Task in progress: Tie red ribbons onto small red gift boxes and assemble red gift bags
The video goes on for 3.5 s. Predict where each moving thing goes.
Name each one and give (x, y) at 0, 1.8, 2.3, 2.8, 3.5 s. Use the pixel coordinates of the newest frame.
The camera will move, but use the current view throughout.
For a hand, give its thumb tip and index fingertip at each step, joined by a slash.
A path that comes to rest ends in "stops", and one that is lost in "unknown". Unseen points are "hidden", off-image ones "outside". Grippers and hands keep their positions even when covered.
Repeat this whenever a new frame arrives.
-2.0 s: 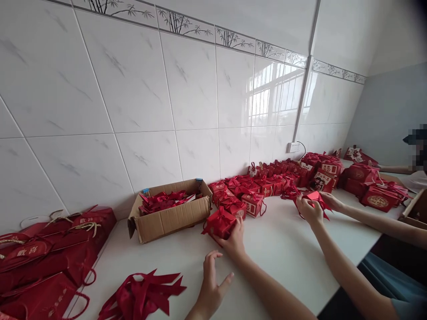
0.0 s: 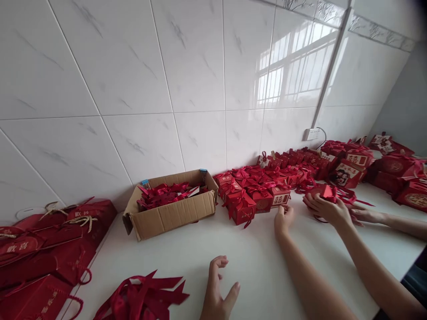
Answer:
bunch of red satin ribbons: (141, 298) (141, 298) (141, 298) (157, 275) (162, 247)
left hand: (232, 280)/(226, 263) (25, 309)/(78, 296) outside outside/(134, 278) (168, 265)/(144, 248)
right hand: (267, 201)/(267, 194) (224, 259)/(223, 248) (325, 219)/(325, 211) (233, 269)/(232, 254) (222, 257)/(225, 247)

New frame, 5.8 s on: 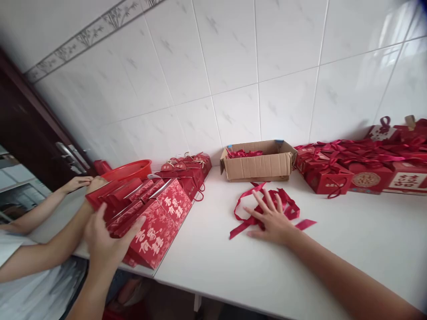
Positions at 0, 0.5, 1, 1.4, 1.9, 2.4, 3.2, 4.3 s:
bunch of red satin ribbons: (275, 206) (312, 196) (346, 204) (353, 205) (353, 205) (353, 205) (353, 205) hidden
red floral gift bag with characters: (148, 236) (144, 240) (213, 234) (279, 207) (278, 216) (268, 225) stops
red floral gift bag with characters: hidden hidden hidden hidden (270, 180) (259, 197) stops
cardboard box of ribbons: (258, 162) (258, 162) (258, 162) (258, 162) (253, 159) (253, 156) stops
handful of ribbons, straps and white tags: hidden hidden hidden hidden hidden (259, 150) (261, 152) (304, 194)
right hand: (248, 233)/(244, 207) (305, 195)/(307, 193) (333, 195)/(337, 192) (300, 183)/(301, 168) (285, 185)/(281, 179) (294, 182)/(281, 172) (239, 156)/(239, 154) (297, 175)/(292, 169)

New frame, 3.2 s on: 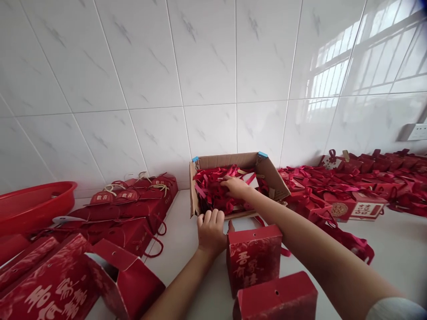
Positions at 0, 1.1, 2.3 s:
handful of ribbons, straps and white tags: (246, 181) (319, 255) (325, 259)
right hand: (218, 185)/(218, 181) (302, 223)/(294, 213) (250, 164)/(252, 165)

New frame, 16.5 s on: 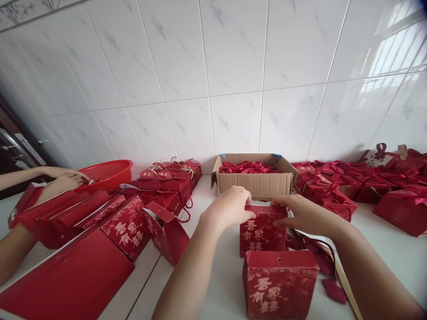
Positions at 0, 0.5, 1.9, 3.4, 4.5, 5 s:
red floral gift bag with characters: (263, 230) (264, 231) (280, 209) (225, 175) (276, 218) (280, 219)
dark red handle strap: hidden hidden hidden (291, 229) (283, 186) (282, 187)
left hand: (254, 215)/(250, 211) (252, 217)/(251, 214) (261, 181)/(261, 181) (211, 154)/(206, 154) (273, 194)/(276, 201) (275, 195)/(277, 200)
right hand: (277, 221)/(273, 215) (278, 223)/(279, 221) (288, 177)/(290, 174) (288, 214)/(302, 218) (282, 189)/(279, 173) (284, 187)/(284, 176)

